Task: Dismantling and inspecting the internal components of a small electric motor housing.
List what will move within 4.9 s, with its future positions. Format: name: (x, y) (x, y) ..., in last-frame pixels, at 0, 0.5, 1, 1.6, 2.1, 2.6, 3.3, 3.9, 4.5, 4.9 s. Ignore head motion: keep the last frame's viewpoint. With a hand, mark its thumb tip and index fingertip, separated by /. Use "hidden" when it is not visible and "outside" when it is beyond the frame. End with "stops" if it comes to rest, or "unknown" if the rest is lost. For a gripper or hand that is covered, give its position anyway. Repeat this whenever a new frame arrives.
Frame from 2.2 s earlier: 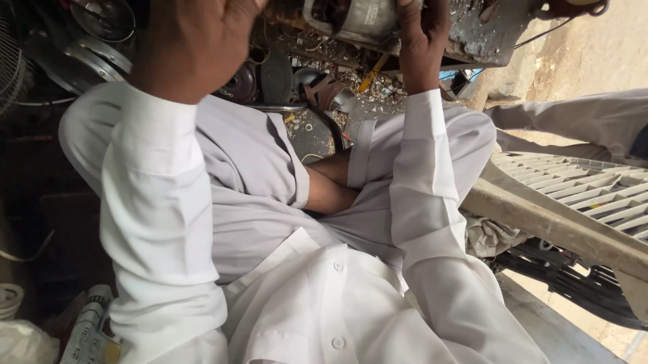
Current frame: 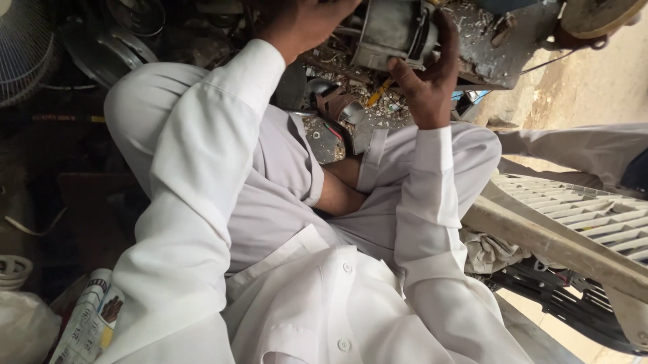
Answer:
small grey electric motor: (391, 32) (391, 30) (391, 30) (393, 20) (396, 19) (393, 17) (394, 38) (391, 25) (388, 10) outside
blue-handled screwdriver: hidden hidden hidden (370, 3) (388, 14) (381, 55) (401, 40) (385, 58) (374, 44) (372, 60)
right hand: (392, 66)/(439, 11) (395, 65)/outside (399, 73)/(443, 5) (399, 59)/outside (399, 63)/outside (404, 58)/outside (431, 31)/(422, 34) (428, 33)/(424, 42) (442, 18)/(445, 8) (480, 21)/(485, 0)

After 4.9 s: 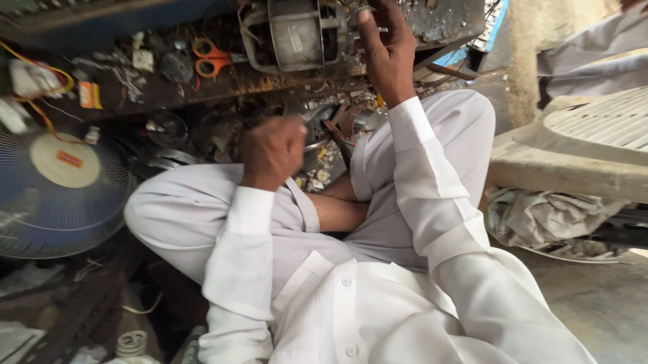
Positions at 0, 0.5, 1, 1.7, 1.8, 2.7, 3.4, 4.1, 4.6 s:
blue-handled screwdriver: (291, 100) (308, 107) (276, 97) (284, 119) (285, 117) (282, 108) (312, 112) (274, 95) (285, 94)
left hand: (300, 127)/(301, 124) (305, 121)/(303, 109) (273, 112)/(268, 99) (281, 126)/(277, 107) (285, 126)/(279, 107) (282, 120)/(276, 95) (311, 129)/(310, 108) (268, 119)/(269, 98) (281, 121)/(283, 98)
right hand: (366, 18)/outside (342, 37)/(350, 19) (340, 40)/(350, 19) (339, 41)/(349, 23) (343, 41)/(350, 22) (338, 42)/(348, 22) (341, 40)/(349, 20) (340, 38)/(348, 20) (336, 37)/(344, 22)

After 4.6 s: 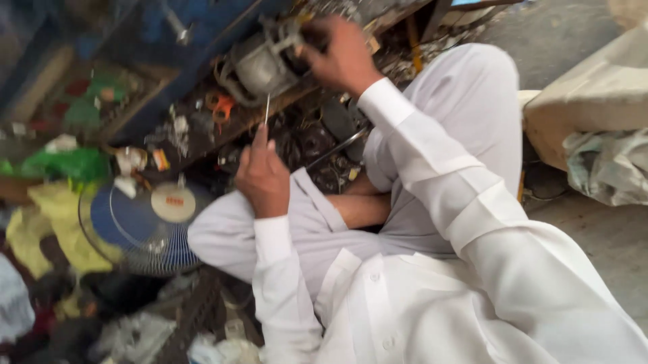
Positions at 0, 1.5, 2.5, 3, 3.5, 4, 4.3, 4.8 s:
small grey electric motor: (259, 65) (276, 76) stops
blue-handled screwdriver: (265, 120) (222, 100) (229, 106) (241, 134) (252, 160) (246, 124) (237, 107) hidden
left hand: (271, 143)/(262, 125) (235, 98)/(248, 119) (253, 110)/(246, 112) (238, 96)/(233, 103) (249, 163)/(243, 164) (252, 135)/(246, 136) (244, 123)/(241, 130) (244, 109)/(242, 108)
right hand: (299, 48)/(305, 28) (304, 60)/(314, 42) (282, 74)/(301, 25) (278, 74)/(301, 23) (280, 72)/(306, 26) (280, 71)/(302, 27) (280, 72)/(303, 25) (275, 78)/(302, 25)

